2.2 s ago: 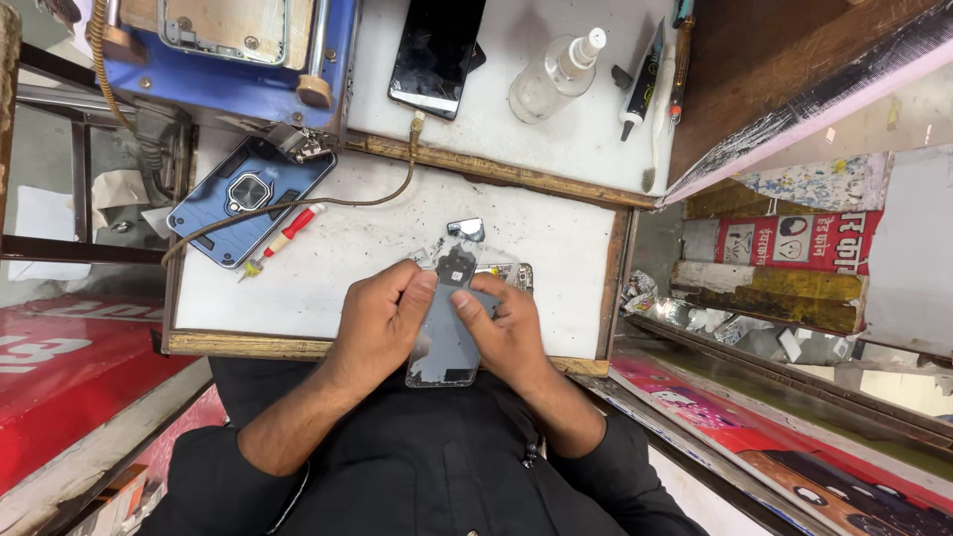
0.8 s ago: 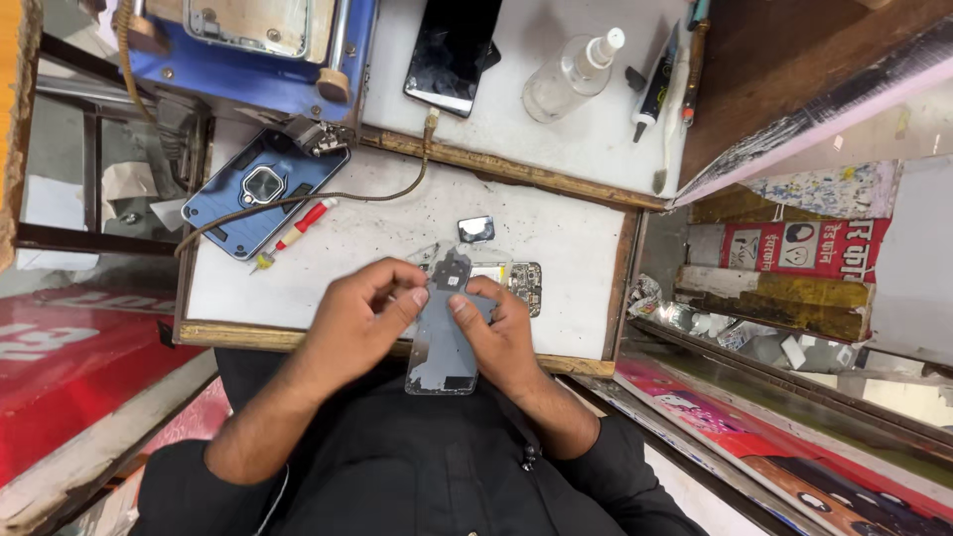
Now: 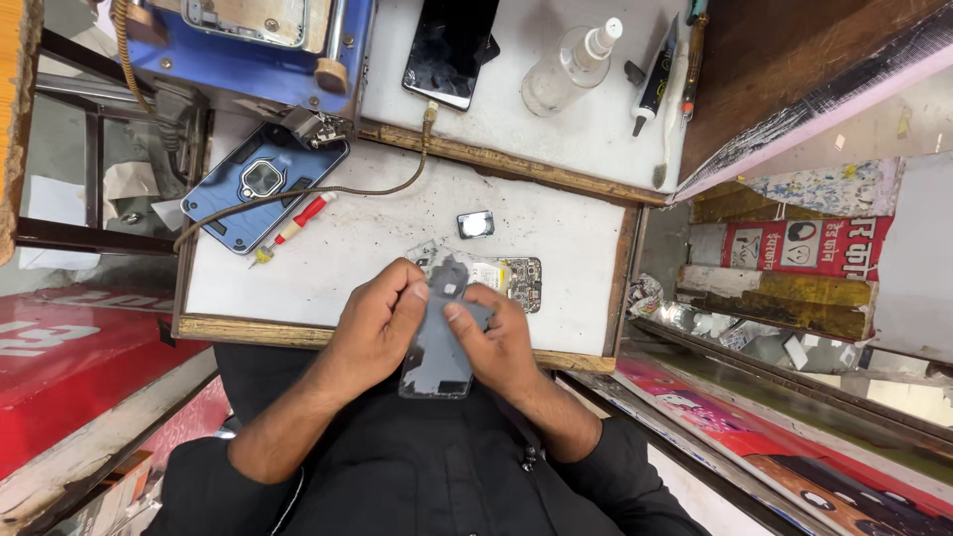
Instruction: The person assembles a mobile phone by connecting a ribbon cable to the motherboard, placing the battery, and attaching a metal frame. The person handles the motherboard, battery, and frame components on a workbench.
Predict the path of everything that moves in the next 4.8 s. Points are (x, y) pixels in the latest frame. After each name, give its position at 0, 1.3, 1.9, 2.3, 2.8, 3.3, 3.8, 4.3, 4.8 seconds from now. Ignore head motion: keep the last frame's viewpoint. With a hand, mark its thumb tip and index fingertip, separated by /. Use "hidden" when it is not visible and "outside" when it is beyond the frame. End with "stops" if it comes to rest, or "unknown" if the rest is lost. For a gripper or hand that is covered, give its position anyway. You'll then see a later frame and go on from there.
broken phone back panel, gray and light blue: (442, 328) (425, 351) (422, 352) (422, 354) (411, 368) (323, 295) (320, 245) (329, 268) (299, 270)
left hand: (423, 289)/(421, 297) (408, 267)/(406, 285) (403, 282)/(408, 294) (406, 274)/(411, 296) (360, 250)/(370, 252) (315, 265)/(299, 270) (325, 281)/(337, 237) (389, 286)/(380, 234) (416, 286)/(411, 273)
right hand: (448, 310)/(445, 313) (427, 322)/(424, 326) (424, 328)/(421, 328) (425, 330)/(422, 331) (405, 347)/(405, 343) (489, 283)/(466, 300) (596, 296)/(577, 273) (597, 300)/(579, 281) (590, 292)/(577, 282)

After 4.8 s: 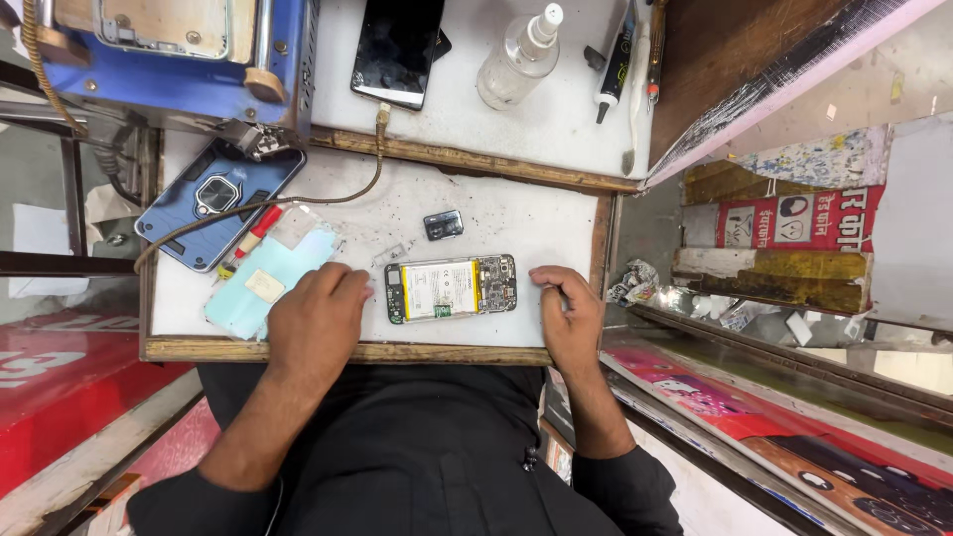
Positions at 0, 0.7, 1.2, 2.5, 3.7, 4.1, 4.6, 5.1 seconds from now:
left hand: (370, 293)/(363, 280) (426, 337)/(431, 286) (421, 357)/(440, 333) (437, 355)/(468, 331) (473, 325)/(481, 309) (402, 333)/(401, 320) (378, 347)/(378, 319) (342, 398)/(352, 362)
right hand: (553, 287)/(539, 278) (527, 303)/(522, 288) (518, 348)/(510, 325) (512, 346)/(508, 321) (544, 333)/(554, 298) (533, 342)/(537, 316) (506, 349)/(518, 320) (486, 384)/(493, 354)

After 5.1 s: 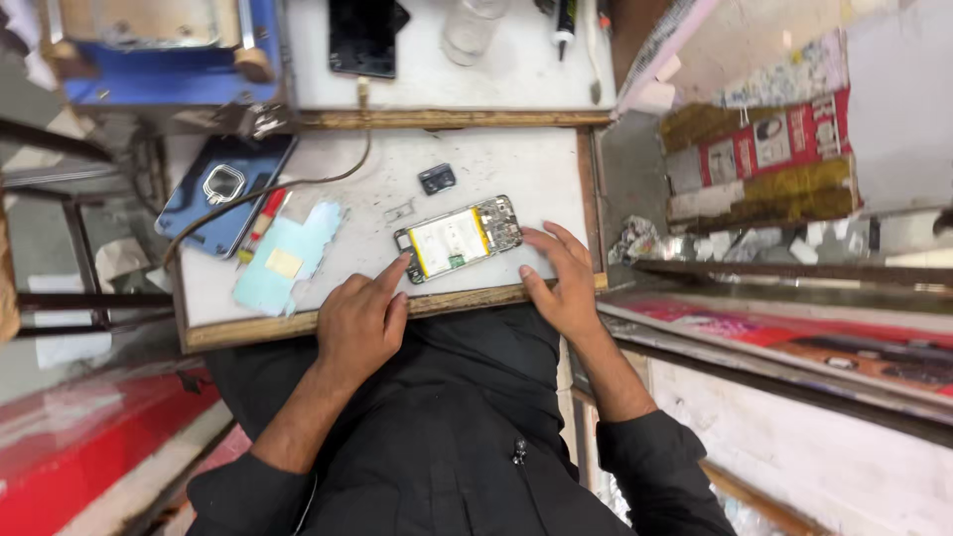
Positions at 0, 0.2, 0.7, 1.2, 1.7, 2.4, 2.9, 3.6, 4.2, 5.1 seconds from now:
left hand: (402, 296)/(406, 255) (404, 301)/(404, 265) (406, 238)/(394, 227) (410, 199)/(403, 191) (450, 254)/(441, 198) (493, 247)/(504, 218) (496, 247)/(522, 222) (497, 255)/(519, 225) (506, 255)/(521, 226) (511, 255)/(521, 224)
right hand: (525, 269)/(527, 240) (535, 274)/(538, 259) (551, 260)/(550, 243) (557, 241)/(554, 226) (549, 232)/(550, 197) (525, 214)/(532, 171) (545, 229)/(538, 179) (625, 184)/(638, 139) (567, 209)/(560, 191) (539, 235)/(535, 228)

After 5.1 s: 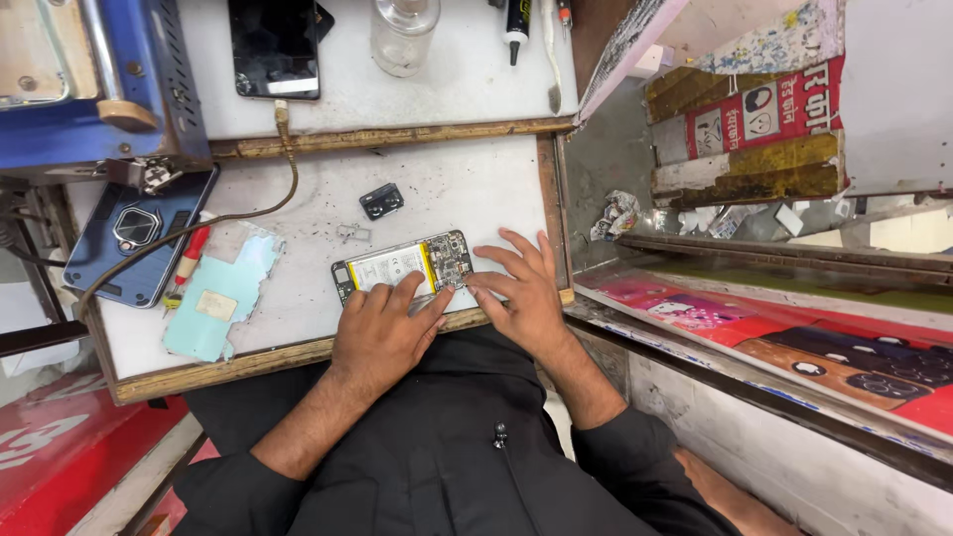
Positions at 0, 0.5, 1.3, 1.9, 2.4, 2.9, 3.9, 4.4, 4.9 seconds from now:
phone frame with black flap: (33, 57) (33, 57) (33, 57) (33, 57) (33, 57) (33, 57) (327, 235) (390, 261) (383, 293)
left hand: (441, 321)/(449, 290) (438, 316)/(447, 287) (441, 316)/(448, 283) (448, 310)/(457, 278) (364, 299)/(364, 275) (96, 237)/(56, 203) (221, 300)/(213, 281) (284, 310)/(282, 270) (248, 335)/(262, 260)
right hand: (475, 292)/(470, 285) (474, 287)/(472, 274) (474, 290)/(471, 284) (478, 281)/(473, 272) (522, 260)/(515, 247) (585, 224)/(581, 220) (584, 227)/(582, 204) (480, 236)/(465, 197) (451, 235)/(436, 221)

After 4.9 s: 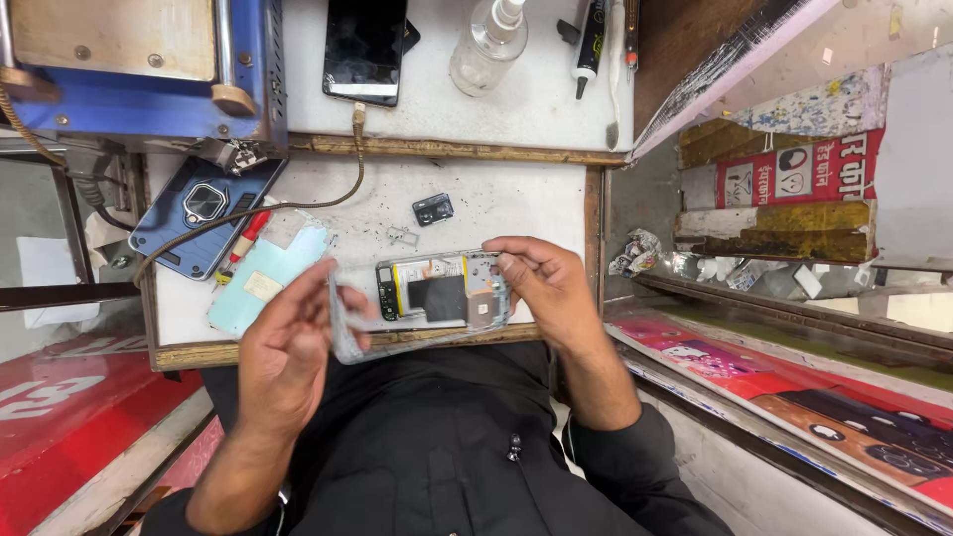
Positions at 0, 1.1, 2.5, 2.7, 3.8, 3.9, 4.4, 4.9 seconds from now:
phone frame with black flap: (423, 305) (421, 239) (425, 239) (423, 239) (416, 235) (417, 233) (414, 227) (410, 225)
left hand: (315, 332)/(330, 260) (437, 310)/(433, 308) (429, 307)/(419, 306) (430, 306)/(421, 305) (415, 300)/(411, 292) (412, 298)/(410, 292) (411, 288)/(407, 286) (414, 288)/(417, 287)
right hand: (503, 260)/(489, 244) (468, 266)/(455, 263) (462, 268)/(452, 265) (463, 270)/(454, 267) (453, 263)/(441, 264) (453, 265)/(441, 262) (447, 260)/(437, 254) (452, 269)/(440, 257)

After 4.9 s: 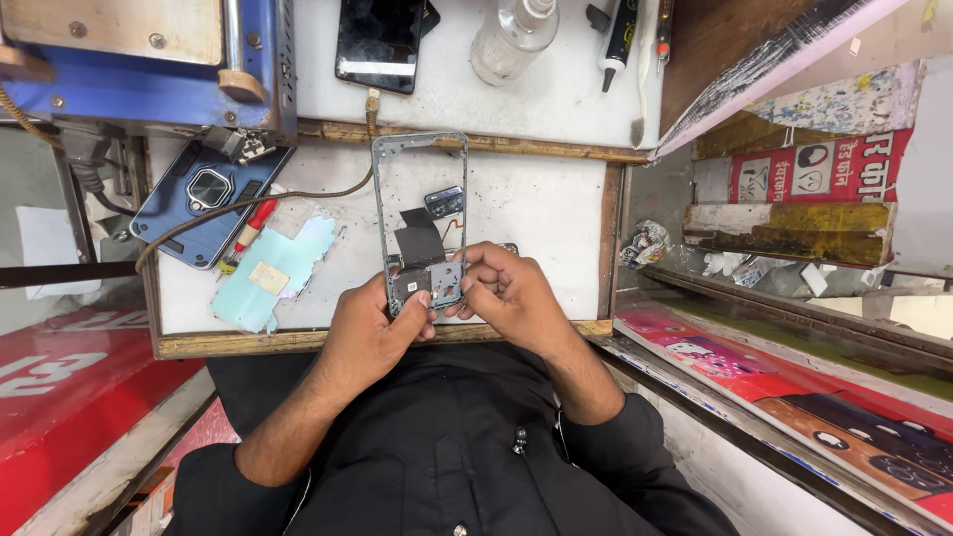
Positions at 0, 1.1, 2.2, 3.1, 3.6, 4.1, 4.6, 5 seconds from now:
phone frame with black flap: (421, 223) (445, 235) (471, 246) (472, 248) (477, 261) (386, 217) (428, 249) (414, 243)
left hand: (426, 297)/(428, 294) (446, 309)/(446, 312) (462, 317)/(461, 316) (461, 319)/(457, 317) (454, 322)/(439, 314) (417, 301)/(423, 299) (444, 326)/(438, 317) (432, 319)/(431, 303)
right hand: (466, 278)/(453, 264) (488, 294)/(472, 281) (503, 316)/(488, 281) (497, 308)/(476, 281) (484, 302)/(489, 294) (625, 283)/(643, 271) (479, 307)/(468, 285) (471, 298)/(455, 278)

